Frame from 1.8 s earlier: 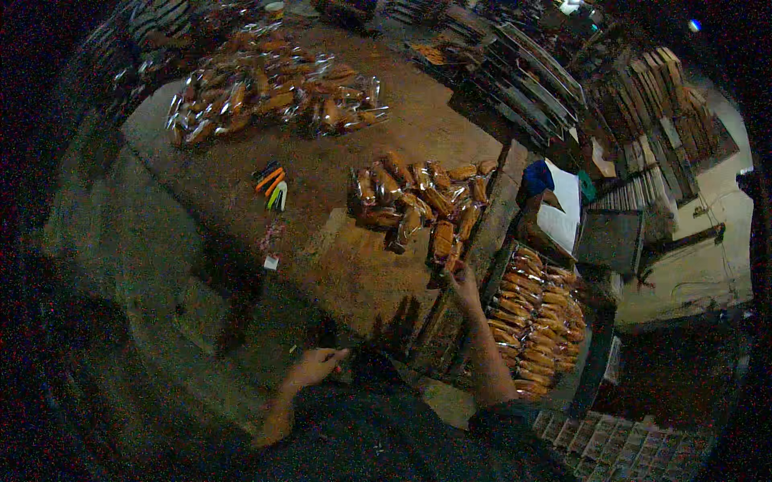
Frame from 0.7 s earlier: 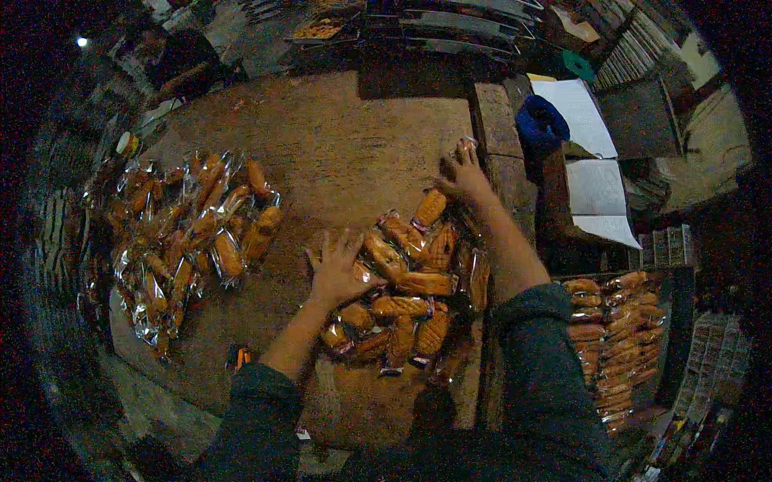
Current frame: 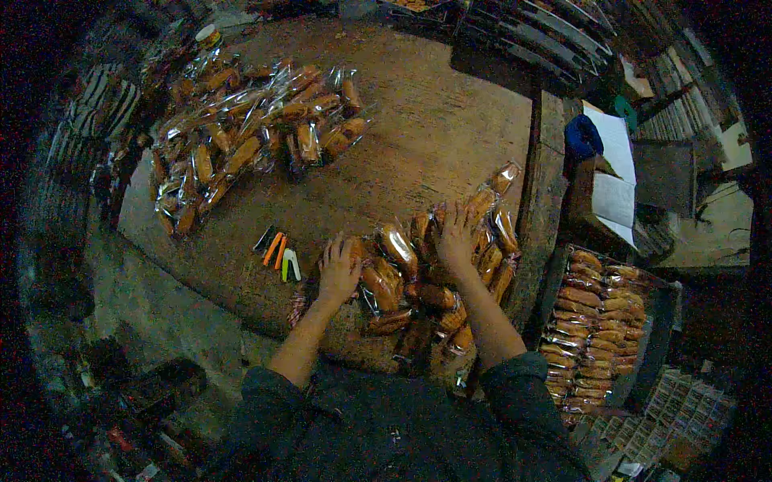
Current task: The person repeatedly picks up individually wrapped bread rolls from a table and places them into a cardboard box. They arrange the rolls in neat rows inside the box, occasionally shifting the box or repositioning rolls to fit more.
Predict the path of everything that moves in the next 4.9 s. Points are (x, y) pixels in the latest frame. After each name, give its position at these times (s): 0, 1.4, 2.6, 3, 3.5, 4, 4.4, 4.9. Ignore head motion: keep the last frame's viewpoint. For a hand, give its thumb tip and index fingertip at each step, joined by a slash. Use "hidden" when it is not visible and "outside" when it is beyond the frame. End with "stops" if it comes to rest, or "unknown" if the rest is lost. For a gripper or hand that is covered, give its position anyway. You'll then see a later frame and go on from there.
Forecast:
bunch of wrapped bread rolls: hidden (336, 314) (383, 302) (348, 298) (337, 318) (350, 294) (356, 301) (363, 310)
bunch of wrapped bread rolls: hidden hidden (425, 329) (408, 314) (410, 321) (422, 306) (398, 344) (418, 352)
pile of wrapped bread rolls: (428, 271) (458, 265) stops
left hand: (359, 262)/(352, 240) (342, 320)/(335, 306) (374, 316)/(389, 289) (345, 320)/(346, 296) (334, 345)/(329, 315) (339, 318)/(347, 291) (387, 298)/(407, 285) (369, 299)/(376, 277)
right hand: (427, 231)/(444, 202) (345, 329)/(348, 309) (424, 341)/(443, 338) (416, 338)/(405, 319) (404, 337)/(418, 321) (402, 311)/(435, 309) (386, 353)/(418, 344) (403, 364)/(432, 346)

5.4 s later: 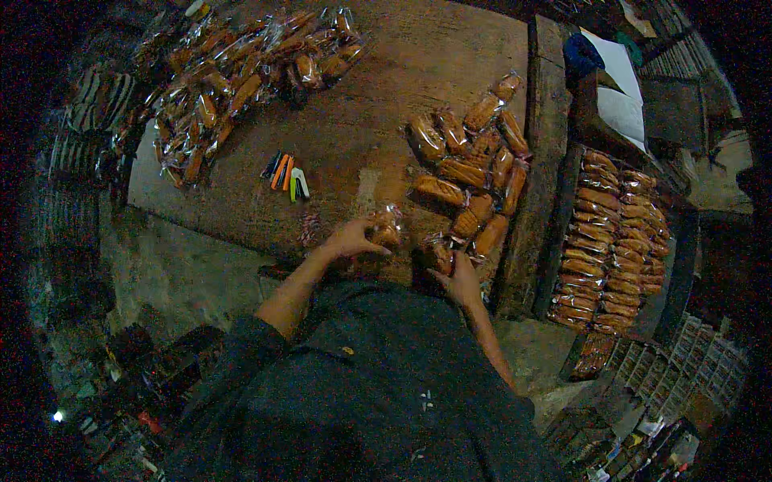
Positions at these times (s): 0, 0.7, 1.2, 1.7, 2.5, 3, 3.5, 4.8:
bunch of wrapped bread rolls: (381, 233) (354, 224) (376, 225) (369, 223) (379, 231) (389, 231) (390, 198) (336, 198)
bunch of wrapped bread rolls: (438, 254) (429, 281) (426, 276) (427, 266) (442, 241) (442, 197) (424, 259) (429, 259)
left hand: (389, 254)/(384, 222) (358, 225)/(365, 207) (373, 247)/(392, 221) (369, 250)/(380, 225) (380, 251)/(382, 231) (384, 249)/(390, 232) (381, 226)/(406, 204) (326, 181)/(338, 181)
right hand: (433, 272)/(452, 252) (420, 291)/(448, 271) (421, 293)/(446, 271) (422, 286)/(445, 261) (431, 253)/(451, 244) (458, 185)/(456, 196) (414, 269)/(441, 251) (417, 278)/(448, 246)

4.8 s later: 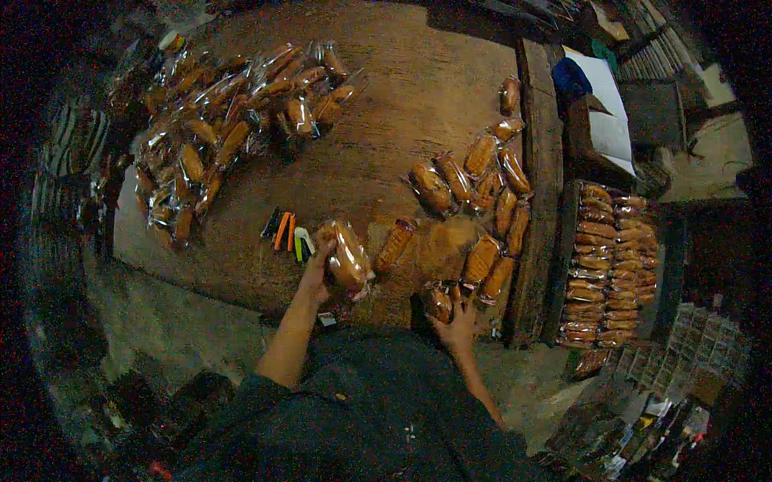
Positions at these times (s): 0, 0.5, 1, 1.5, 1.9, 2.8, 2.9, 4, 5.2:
bunch of wrapped bread rolls: (346, 257) (365, 270) (381, 282) (373, 290) (380, 295) (381, 286) (379, 286) (363, 319) (389, 302)
bunch of wrapped bread rolls: (439, 302) (440, 307) (441, 314) (437, 298) (482, 256) (434, 262) (433, 265) (463, 276) (499, 318)
left hand: (335, 241)/(345, 237) (399, 289)/(415, 274) (377, 289)/(392, 284) (377, 324)/(379, 287) (387, 330)/(385, 302) (391, 318)/(383, 293) (390, 316)/(387, 289) (392, 345)/(372, 324) (385, 305)/(394, 292)
right hand: (429, 321)/(457, 288) (428, 325)/(454, 296) (430, 327)/(450, 313) (434, 317)/(451, 285) (472, 258)/(484, 250) (433, 293)/(433, 259) (431, 295)/(430, 260) (488, 300)/(468, 282) (482, 350)/(499, 314)

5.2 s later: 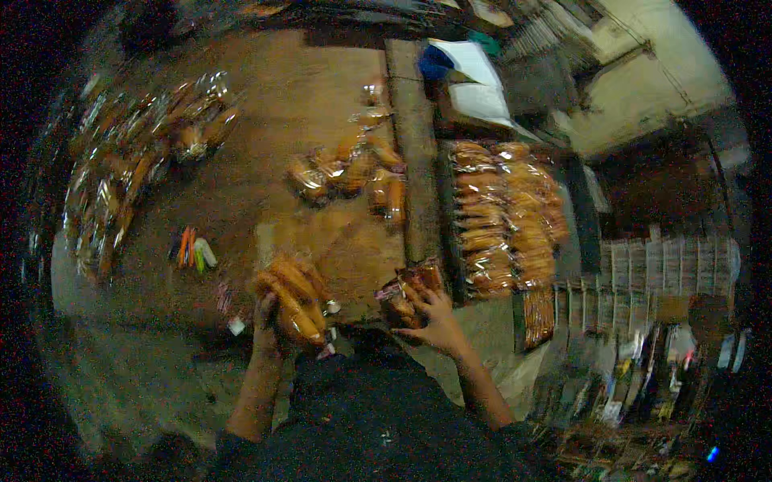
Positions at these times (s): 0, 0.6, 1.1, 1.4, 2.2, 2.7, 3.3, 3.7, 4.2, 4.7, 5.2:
bunch of wrapped bread rolls: (293, 299) (554, 234) (590, 251) (564, 250) (568, 242) (563, 240) (572, 249) (568, 272) stops
bunch of wrapped bread rolls: (410, 296) (558, 323) (568, 335) (562, 346) (549, 349) (555, 343) (553, 346) (544, 344) (537, 345) (524, 336) (483, 336)
left hand: (289, 301)/(298, 290) (533, 214)/(528, 205) (585, 241)/(575, 238) (568, 257)/(554, 241) (552, 259)/(558, 244) (548, 244)/(553, 236) (562, 251)/(549, 240) (578, 224)/(574, 218) (540, 229)/(539, 218) (567, 276)/(564, 268) (475, 311)/(474, 307)
right hand: (403, 332)/(408, 292) (551, 351)/(556, 332) (565, 353)/(568, 341) (560, 364)/(568, 355) (544, 369)/(550, 358) (551, 360)/(556, 352) (554, 357)/(556, 353) (549, 357)/(550, 357) (540, 361)/(541, 358) (530, 345)/(528, 341) (492, 329)/(489, 329)

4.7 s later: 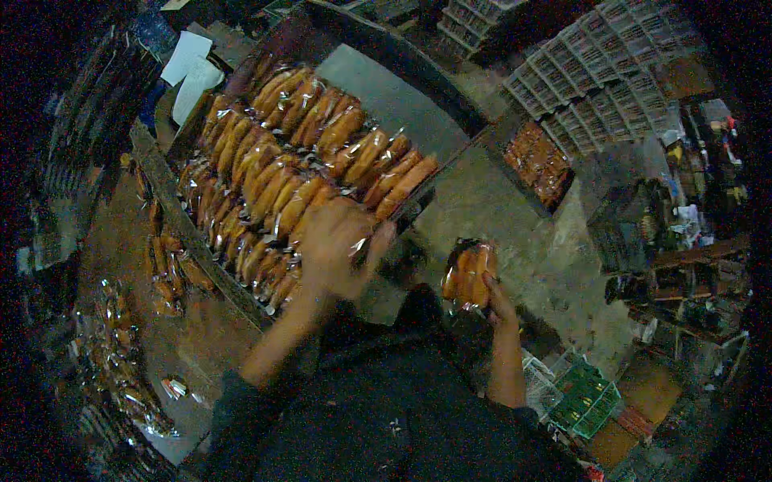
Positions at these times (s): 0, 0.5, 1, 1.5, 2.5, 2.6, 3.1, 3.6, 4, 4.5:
bunch of wrapped bread rolls: (469, 276) (451, 271) (428, 279) (423, 276) (555, 275) (538, 281) (593, 178) (278, 119) (273, 117) (270, 112)
wrapped bread roll: (405, 211) (405, 211) (405, 211) (404, 209) (550, 242) (467, 174) (284, 91) (257, 93) stops
left hand: (384, 239)/(369, 230) (413, 260)/(410, 255) (395, 231)/(393, 225) (384, 242)/(379, 234) (536, 266)/(515, 225) (460, 221)/(430, 179) (289, 103)/(279, 84) (224, 98)/(216, 93) (318, 147)/(304, 157) (327, 148)/(320, 152)
right hand: (479, 288)/(484, 274) (455, 260)/(457, 256) (443, 245)/(445, 245) (443, 250)/(445, 249) (526, 225)/(527, 215) (510, 221)/(512, 209) (543, 171)/(550, 156) (342, 129)/(292, 130) (306, 125)/(286, 139) (319, 121)/(277, 121)

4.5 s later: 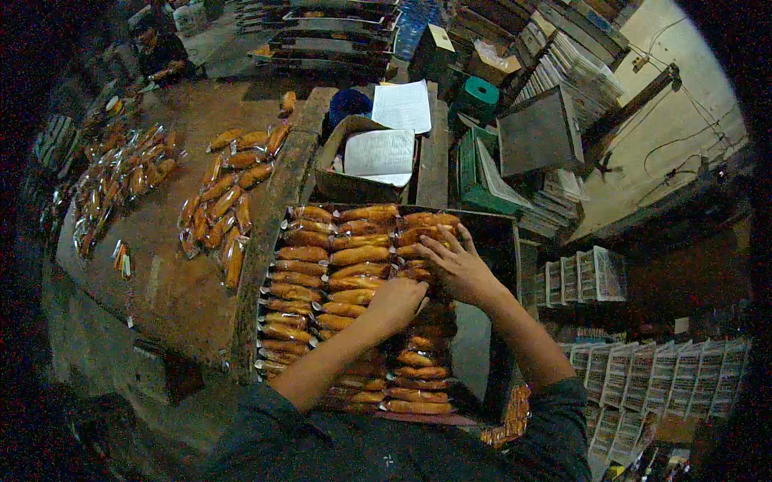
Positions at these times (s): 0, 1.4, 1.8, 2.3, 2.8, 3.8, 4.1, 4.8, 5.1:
pile of wrapped bread rolls: (227, 193) (227, 193) (227, 193) (227, 193) (227, 193) (227, 193) (227, 193) (244, 198) (263, 210)
wrapped bread roll: (288, 102) (288, 102) (288, 102) (288, 102) (288, 102) (288, 102) (288, 102) (288, 102) (312, 99)
left hand: (421, 300)/(413, 295) (379, 332)/(378, 325) (337, 352)/(335, 341) (260, 435)/(260, 434) (233, 437)/(236, 437) (174, 260)/(161, 240) (193, 256)/(180, 240) (243, 146)/(243, 132) (256, 151)/(256, 132)
right hand: (435, 277)/(417, 247) (453, 357)/(461, 346) (476, 352)/(480, 344) (313, 439)/(322, 424) (276, 445)/(285, 431) (247, 260)/(261, 235) (234, 268)/(247, 241) (286, 112)/(298, 88) (301, 122)/(311, 100)

